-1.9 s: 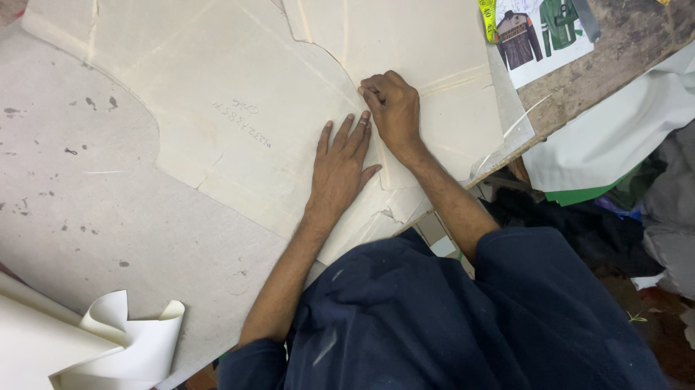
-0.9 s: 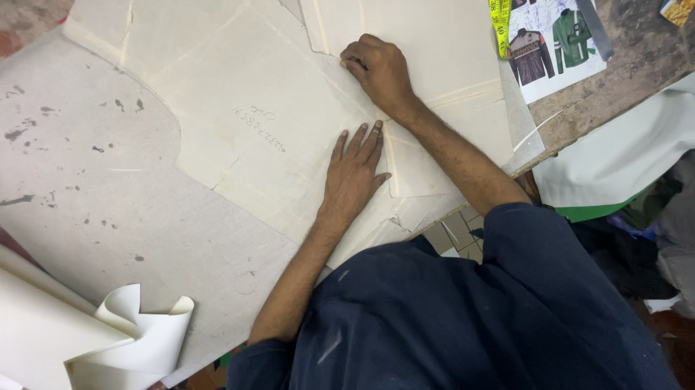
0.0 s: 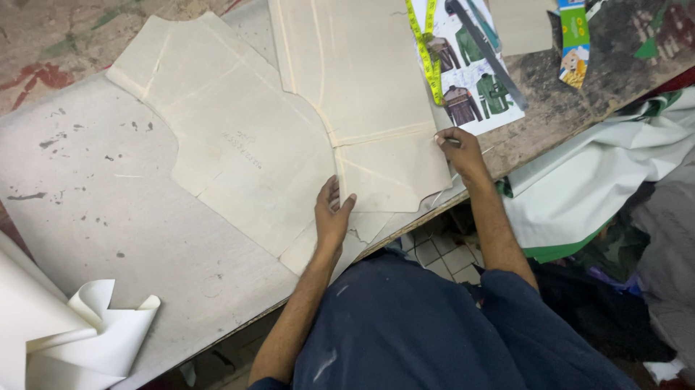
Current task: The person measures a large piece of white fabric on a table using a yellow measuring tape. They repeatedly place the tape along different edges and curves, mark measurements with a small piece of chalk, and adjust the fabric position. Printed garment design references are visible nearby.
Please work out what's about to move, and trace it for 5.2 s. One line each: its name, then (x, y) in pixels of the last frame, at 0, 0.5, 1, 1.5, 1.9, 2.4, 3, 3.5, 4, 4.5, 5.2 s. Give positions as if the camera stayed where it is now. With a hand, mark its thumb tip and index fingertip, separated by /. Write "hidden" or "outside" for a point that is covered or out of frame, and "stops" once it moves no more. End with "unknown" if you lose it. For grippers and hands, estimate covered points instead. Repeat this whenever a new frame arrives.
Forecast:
cardboard pattern piece with handwriting: (239, 141) (239, 141) (239, 141) (254, 150) (246, 148) (256, 132) (266, 115) (274, 127) (266, 125) (248, 150) (260, 158)
cardboard pattern piece with chalk lines: (364, 87) (365, 82) (391, 63) outside (578, 20) stops
small piece of chalk: (440, 140) (426, 136) (422, 59) (419, 105) (417, 136) (418, 142) (422, 162) (429, 178) (419, 181) (410, 178) (398, 174)
left hand: (352, 198)/(333, 180) (343, 196)/(335, 184) (355, 224)/(327, 213) (307, 267)/(282, 278) (307, 265)/(290, 270) (358, 214)/(352, 208) (344, 189)/(336, 185) (382, 188)/(368, 181) (275, 190)/(264, 183) (286, 221)/(235, 222) (392, 195)/(390, 170)
right hand: (437, 141)/(437, 139) (424, 137)/(422, 137) (420, 64)/(420, 61) outside (423, 137)/(419, 135) (417, 142)/(414, 143) (421, 162)/(418, 160) (430, 178)/(425, 178) (415, 181)/(415, 180) (409, 177)/(408, 169) (400, 174)/(400, 167)

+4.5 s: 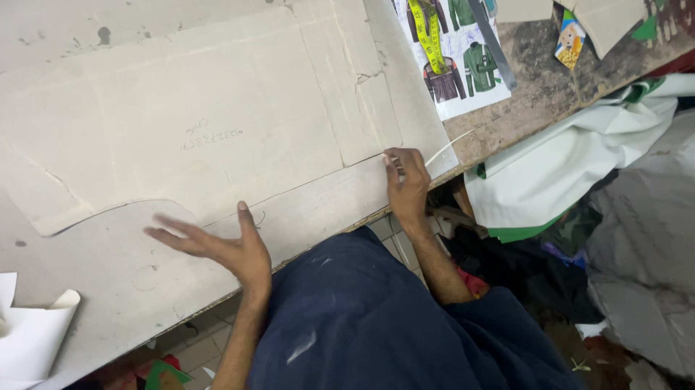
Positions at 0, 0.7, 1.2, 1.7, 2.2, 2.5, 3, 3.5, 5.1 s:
cardboard pattern piece with handwriting: (201, 114) (216, 124) (216, 124) (216, 124) (216, 124) (216, 124) (216, 124) (216, 124) (157, 113)
small piece of chalk: (388, 159) (375, 154) (375, 150) (367, 125) (356, 91) (349, 70) (340, 43) (328, 1) (412, 154)
left hand: (244, 205)/(180, 206) (367, 177)/(366, 149) (364, 172)/(367, 149) (360, 173)/(366, 146) (360, 174)/(364, 150) (360, 172)/(365, 147) (360, 169)/(365, 146) (361, 170)/(366, 145) (107, 305)/(78, 289)
right hand: (387, 159)/(387, 149) (377, 154)/(378, 146) (377, 152)/(378, 143) (368, 127)/(369, 119) (357, 95)/(358, 87) (350, 73)/(352, 66) (341, 46)/(344, 38) (329, 4)/outside (411, 153)/(414, 147)

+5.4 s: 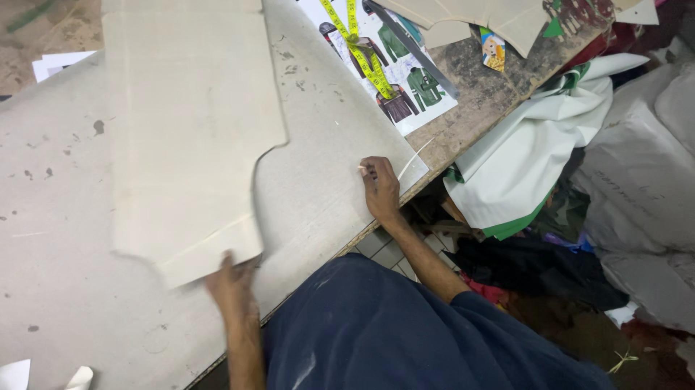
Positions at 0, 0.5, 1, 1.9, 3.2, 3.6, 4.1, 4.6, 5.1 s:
cardboard pattern piece with handwriting: (190, 119) (221, 100) (221, 100) (224, 101) (242, 87) (231, 117) (221, 130) stops
yellow measuring tape: (358, 49) (358, 49) (358, 49) (358, 49) (358, 49) (351, 45) (319, 72) (326, 97) (351, 92)
left hand: (220, 258)/(221, 257) (340, 265)/(340, 248) (301, 240)/(279, 210) (250, 235)/(209, 228) (330, 202)/(294, 174) (296, 212)/(282, 204) (311, 192)/(266, 183) (257, 197)/(264, 197) (295, 182)/(285, 136)
right hand: (363, 169)/(363, 163) (360, 164)/(362, 161) (355, 172)/(354, 164) (355, 175)/(353, 166) (357, 86)/(354, 58) (342, 7)/outside (305, 174)/(296, 179) (316, 128)/(323, 134) (352, 177)/(342, 177)

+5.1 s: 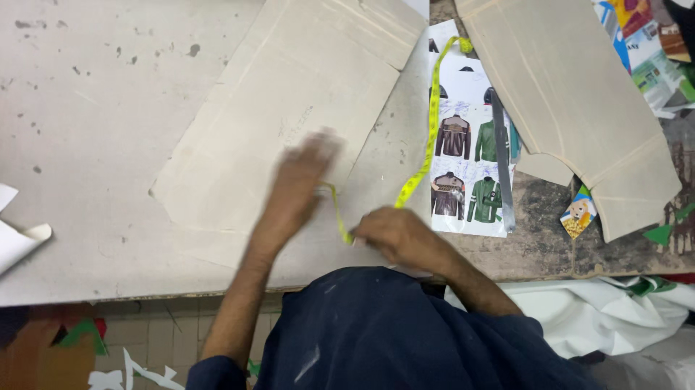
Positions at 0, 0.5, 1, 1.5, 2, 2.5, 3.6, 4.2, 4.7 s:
yellow measuring tape: (418, 173) (410, 189) (403, 180) (439, 173) (381, 189) (371, 188) (366, 182) (367, 185) (371, 187)
left hand: (317, 200)/(337, 161) (295, 176)/(281, 161) (183, 163)/(185, 166) (361, 235)/(353, 236) (228, 155)/(225, 152) (233, 108)/(214, 91) (236, 116)/(230, 99) (257, 124)/(228, 104) (260, 126)/(229, 105)

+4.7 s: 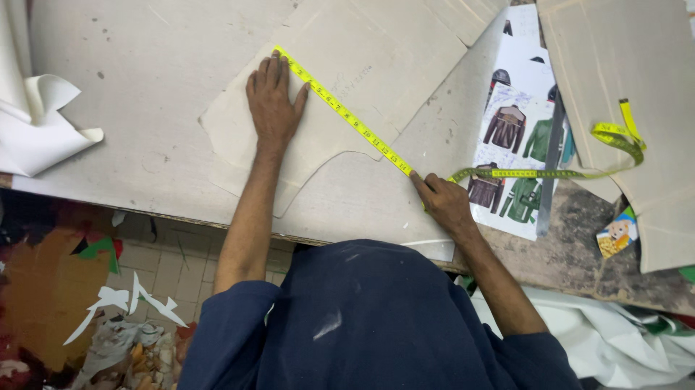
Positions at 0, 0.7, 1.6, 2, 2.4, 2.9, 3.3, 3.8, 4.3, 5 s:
yellow measuring tape: (404, 168) (399, 172) (406, 167) (401, 167) (401, 168) (400, 170) (402, 171) (407, 174) (437, 200) (419, 189)
left hand: (307, 85)/(280, 59) (311, 91)/(277, 61) (316, 90)/(282, 56) (315, 90)/(279, 56) (315, 89)/(279, 57) (311, 86)/(277, 56) (311, 87)/(277, 55) (315, 89)/(281, 55) (319, 89)/(284, 58) (364, 151)/(373, 135)
right hand: (424, 188)/(413, 173) (420, 191)/(407, 177) (421, 193)/(415, 174) (413, 193)/(412, 176) (414, 194)/(412, 176) (414, 197)/(411, 177) (416, 197)/(412, 178) (416, 199)/(414, 179) (396, 174)/(394, 153) (451, 174)/(454, 156)

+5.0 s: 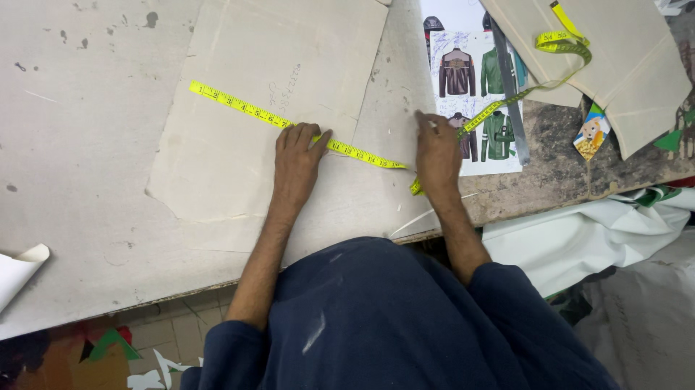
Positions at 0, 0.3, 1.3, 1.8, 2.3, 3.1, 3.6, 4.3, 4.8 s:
yellow measuring tape: (396, 166) (408, 181) (406, 167) (397, 168) (392, 167) (388, 159) (384, 155) (397, 164) (390, 166)
small piece of chalk: hidden hidden (352, 148) (348, 142) (346, 144) (347, 122) (348, 104) (350, 142) (343, 143)
left hand: (327, 151)/(329, 132) (321, 157)/(328, 148) (323, 153)/(343, 141) (326, 155)/(338, 141) (321, 152)/(337, 140) (318, 149)/(335, 136) (316, 148)/(334, 135) (320, 157)/(335, 141) (320, 155)/(336, 141)
right hand: (420, 137)/(416, 119) (442, 142)/(442, 125) (350, 151)/(361, 135) (350, 147)/(354, 140) (349, 148)/(351, 138) (355, 128)/(352, 118) (354, 107)/(352, 98) (350, 151)/(356, 141) (342, 152)/(349, 142)

